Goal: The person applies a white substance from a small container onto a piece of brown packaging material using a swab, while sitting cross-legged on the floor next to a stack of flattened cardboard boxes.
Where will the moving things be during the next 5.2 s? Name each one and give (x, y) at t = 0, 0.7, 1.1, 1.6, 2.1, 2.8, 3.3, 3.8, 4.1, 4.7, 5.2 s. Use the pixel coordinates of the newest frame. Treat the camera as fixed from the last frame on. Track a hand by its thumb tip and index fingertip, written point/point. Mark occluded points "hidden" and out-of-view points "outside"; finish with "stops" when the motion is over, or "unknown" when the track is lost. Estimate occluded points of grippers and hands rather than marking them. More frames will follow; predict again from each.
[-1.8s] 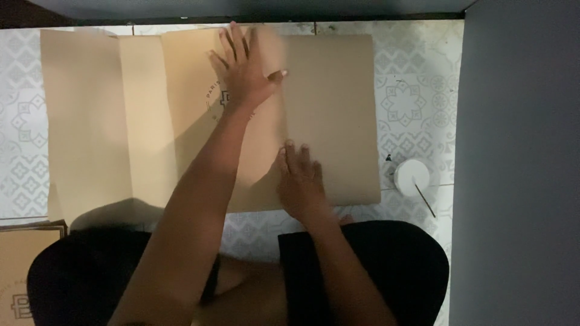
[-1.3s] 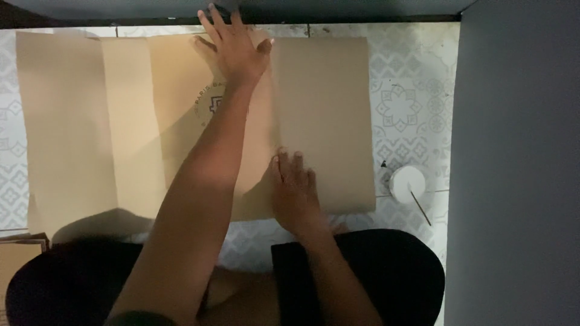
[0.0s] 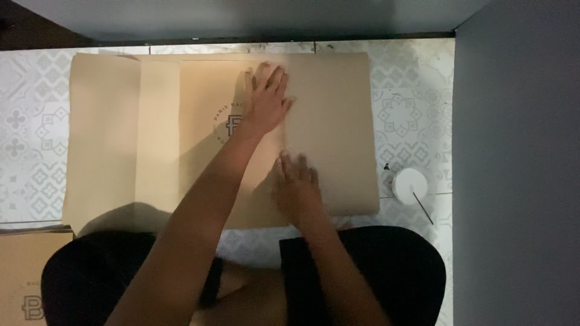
brown paper bag sheet with logo: (181, 140) (185, 133) (183, 135) (182, 133) (181, 135) (179, 133) (200, 139) (209, 131) (221, 126) (230, 133) (247, 131)
left hand: (293, 97)/(288, 72) (292, 130)/(292, 107) (289, 129)/(275, 95) (285, 123)/(275, 95) (283, 106)/(264, 67) (278, 59)/(253, 39) (230, 186)/(229, 157) (227, 177)/(218, 151) (251, 210)/(252, 175) (169, 164)/(131, 140) (127, 134)/(129, 124)
right hand: (272, 189)/(278, 161) (276, 215)/(284, 183) (282, 243)/(286, 214) (284, 244)/(288, 231) (277, 213)/(279, 180) (278, 212)/(277, 182) (289, 197)/(300, 179) (285, 184)/(283, 157) (282, 184)/(289, 155) (289, 179)/(291, 147) (277, 189)/(282, 172)

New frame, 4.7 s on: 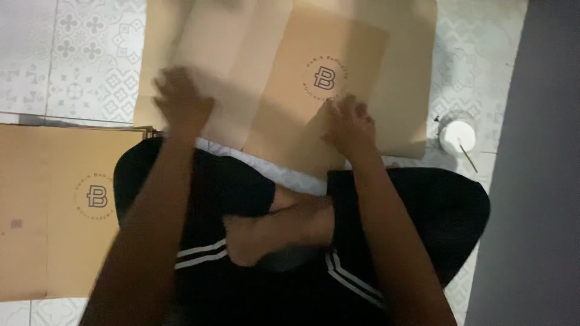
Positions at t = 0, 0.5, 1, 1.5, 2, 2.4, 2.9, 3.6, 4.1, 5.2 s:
brown paper bag sheet with logo: (275, 77) (292, 77) (305, 87) (295, 95) (300, 89) (302, 89) (302, 88) (293, 92) (288, 90) (296, 88)
left hand: (212, 101)/(181, 71) (181, 62)/(184, 53) (219, 51)/(229, 46) (260, 83)/(254, 74) (286, 98)/(263, 70) (280, 97)/(258, 66) (306, 96)/(296, 63) (301, 101)/(290, 69) (297, 100)/(287, 69) (233, 31)/(232, 17)
right hand: (325, 131)/(332, 100) (311, 140)/(318, 125) (299, 149)/(321, 120) (325, 95)/(328, 63) (311, 92)/(316, 67) (308, 93)/(319, 68) (330, 73)/(336, 56) (393, 71)/(398, 65) (374, 69)/(375, 69) (306, 125)/(339, 95)

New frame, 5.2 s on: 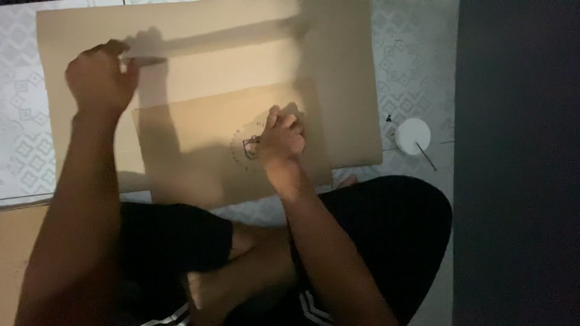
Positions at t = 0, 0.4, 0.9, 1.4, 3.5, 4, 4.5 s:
brown paper bag sheet with logo: (227, 109) (221, 86) (234, 75) (231, 74) hidden hidden (200, 79)
thin glue swab stick: (426, 156) (426, 156) (426, 156) (426, 156) (424, 127) (429, 127) (429, 125)
left hand: (133, 60)/(127, 43) (83, 92)/(75, 94) (139, 105)/(132, 98) (148, 103)/(143, 100) unknown
right hand: (247, 147)/(278, 106) (278, 102)/(273, 72) (271, 92)/(291, 62) (401, 103)/(421, 85) (431, 130)/(425, 131) (433, 128)/(428, 132) (433, 127)/(431, 130)

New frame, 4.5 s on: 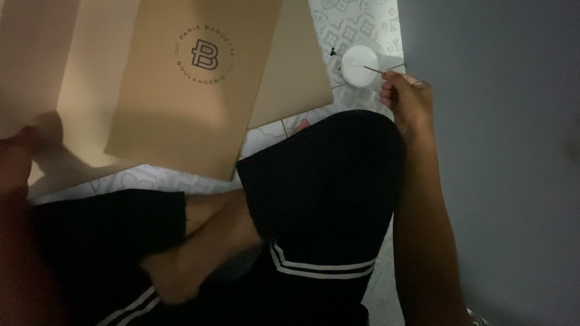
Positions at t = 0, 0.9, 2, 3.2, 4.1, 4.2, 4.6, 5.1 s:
brown paper bag sheet with logo: (136, 72) (140, 75) (139, 80) (133, 85) (130, 90) (131, 91) stops
thin glue swab stick: (378, 72) (373, 74) outside (122, 122) (121, 128) stops
left hand: (37, 122)/(35, 127) (51, 134)/(50, 131) (37, 151)/(35, 150) (37, 132)/(51, 130) (25, 133)/(24, 123) (27, 132)/(23, 124) (32, 130)/(39, 139) (31, 132)/(41, 134)
right hand: (384, 74)/(382, 78) (379, 78)/(378, 81) (316, 22)/(305, 20) (141, 114)/(141, 116) (141, 121)/(140, 119) stops

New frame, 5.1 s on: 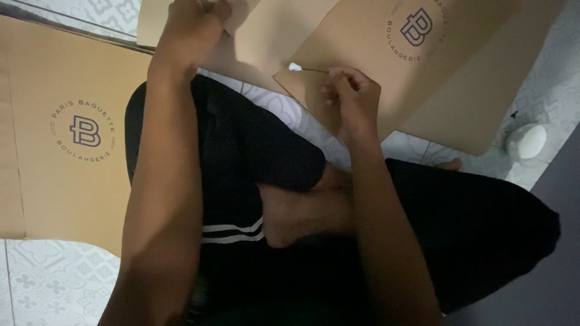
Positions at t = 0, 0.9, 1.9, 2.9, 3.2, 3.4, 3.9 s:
thin glue swab stick: (313, 70) (314, 68) (324, 61) (318, 65) (322, 60) (327, 55) (320, 58)
left hand: (223, 3)/(221, 8) (223, 9)/outside (220, 10)/(214, 10) (222, 10)/outside (220, 10)/outside (218, 9)/outside (222, 7)/(202, 6)
right hand: (333, 73)/(328, 72) (334, 73)/(330, 72) (346, 67)/(340, 66) (340, 70)/(333, 67) (342, 65)/(336, 60) (350, 62)/(341, 59) (343, 60)/(336, 59)

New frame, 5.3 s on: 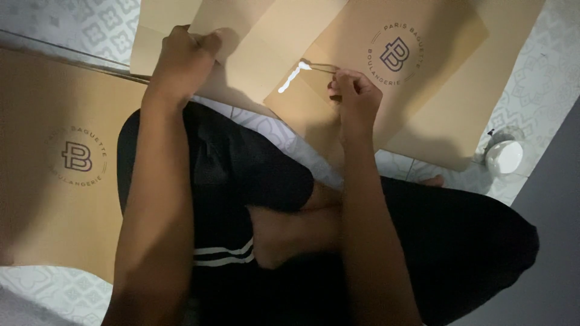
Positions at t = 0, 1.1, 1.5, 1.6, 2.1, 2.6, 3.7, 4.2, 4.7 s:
brown paper bag sheet with logo: (326, 47) (332, 42) (333, 40) (334, 40) (334, 37) (335, 39) (337, 36) stops
thin glue swab stick: (321, 70) (324, 66) (326, 64) (328, 62) (335, 57) (335, 58) (345, 51) (352, 45) (362, 37)
left hand: (214, 36)/(212, 54) (216, 38)/(217, 52) (218, 36)/(213, 41) (217, 37)/(218, 47) (216, 38)/(200, 35) (215, 40)/(200, 34) (212, 45)/(208, 45) (214, 48)/(208, 47) (219, 47)/(204, 45)
right hand: (338, 73)/(330, 72) (344, 64)/(337, 71) (346, 63)/(338, 70) (348, 62)/(340, 71) (357, 54)/(350, 59) (355, 55)/(348, 63) (368, 48)/(364, 61) (371, 46)/(366, 56) (381, 43)/(376, 52)

